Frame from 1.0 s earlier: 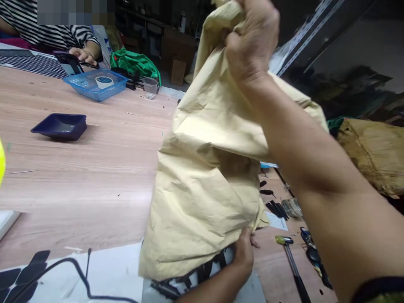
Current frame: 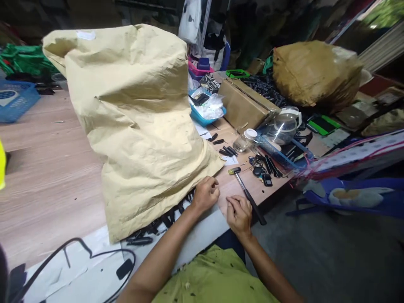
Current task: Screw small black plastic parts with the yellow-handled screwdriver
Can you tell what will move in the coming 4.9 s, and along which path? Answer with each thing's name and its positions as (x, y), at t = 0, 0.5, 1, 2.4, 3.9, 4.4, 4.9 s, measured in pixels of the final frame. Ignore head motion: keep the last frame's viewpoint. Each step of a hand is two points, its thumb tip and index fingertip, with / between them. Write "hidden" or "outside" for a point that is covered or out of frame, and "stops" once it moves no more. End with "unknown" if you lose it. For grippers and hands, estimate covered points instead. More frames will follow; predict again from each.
small yellow-headed mallet: (243, 187) (243, 187) (243, 187) (243, 187) (244, 185) (222, 234) (205, 244)
black plastic part: hidden hidden hidden hidden (199, 205) (191, 220) (190, 220)
left hand: (215, 190)/(218, 189) (200, 180)/(206, 179) (198, 191)/(204, 192) (179, 226)/(185, 226) (195, 209)/(195, 208) (187, 225)/(188, 221) (187, 224)/(190, 221)
right hand: (231, 204)/(224, 199) (226, 200)/(220, 195) (225, 197)/(218, 192) (230, 195)/(225, 187) (243, 195)/(241, 189) (219, 237)/(211, 227) (211, 247)/(199, 229)

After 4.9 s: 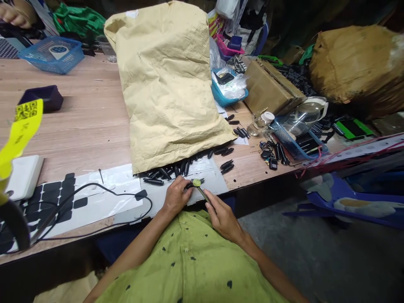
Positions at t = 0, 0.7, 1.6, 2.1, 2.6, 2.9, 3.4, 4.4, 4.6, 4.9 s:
small yellow-headed mallet: (204, 194) (216, 186) (221, 177) stops
black plastic part: (193, 183) (195, 183) (187, 226) hidden hidden hidden hidden hidden hidden hidden
black plastic part: hidden hidden hidden hidden hidden hidden (178, 175) (186, 186) (186, 186) (183, 184)
left hand: (189, 186)/(192, 184) (191, 186)/(192, 184) (181, 229)/(185, 224) unknown
right hand: (207, 204)/(200, 189) (216, 195)/(211, 181) (220, 187)/(218, 174) stops

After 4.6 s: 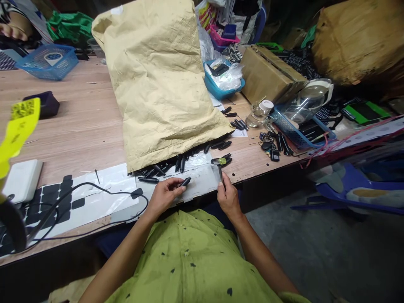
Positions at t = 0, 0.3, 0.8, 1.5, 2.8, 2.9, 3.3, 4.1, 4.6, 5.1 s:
small yellow-headed mallet: (220, 173) (221, 173) (221, 173) (198, 188) (202, 186) (202, 185) (211, 177) stops
black plastic part: (184, 183) (181, 182) (179, 182) (181, 182) (183, 181) (183, 181) (184, 180) (180, 193) hidden hidden
left hand: (186, 187)/(185, 183) (182, 185)/(182, 180) (180, 184)/(181, 179) (181, 183)/(184, 180) (183, 184)/(186, 181) (182, 184)/(185, 180) (182, 180)/(185, 178) (182, 188)/(183, 194) (180, 215)/(177, 219) unknown
right hand: (219, 183)/(217, 170) (219, 183)/(217, 170) (219, 183)/(217, 170) (202, 198)/(195, 186) (205, 196)/(199, 184) (205, 196)/(200, 184) (210, 185)/(208, 176) (211, 185)/(209, 176) (212, 185)/(211, 175) (211, 186)/(208, 181)

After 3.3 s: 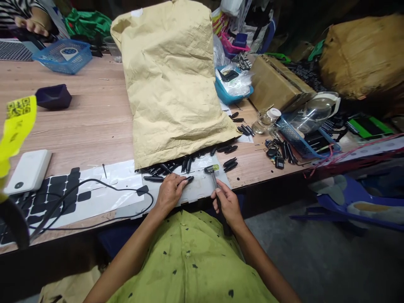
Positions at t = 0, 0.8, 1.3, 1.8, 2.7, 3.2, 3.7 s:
small yellow-headed mallet: (215, 180) (214, 179) (217, 179) (216, 180) (215, 179) (215, 180) (205, 188)
black plastic part: (187, 181) (184, 193) hidden hidden hidden hidden hidden
black plastic part: (154, 178) (154, 178) (154, 178) (154, 178) (178, 184) (185, 183) (186, 182)
left hand: (185, 180)/(188, 179) (186, 188)/(186, 195) (181, 215)/(177, 220) unknown
right hand: (214, 188)/(211, 179) (215, 187)/(212, 178) (216, 187)/(214, 178) (215, 188)/(212, 183) (214, 188)/(210, 184) (214, 188)/(210, 184) (208, 199)/(203, 187)

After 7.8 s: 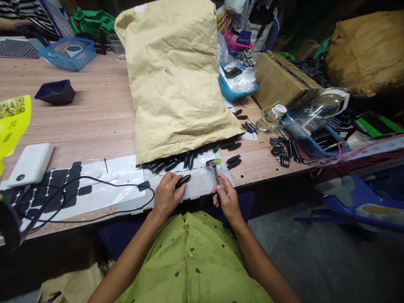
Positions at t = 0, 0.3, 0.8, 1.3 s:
small yellow-headed mallet: (217, 174) (216, 175) (215, 174) (203, 185)
right hand: (214, 185)/(213, 173) (215, 185)/(213, 173) (214, 185)/(212, 172) (205, 198)/(200, 184)

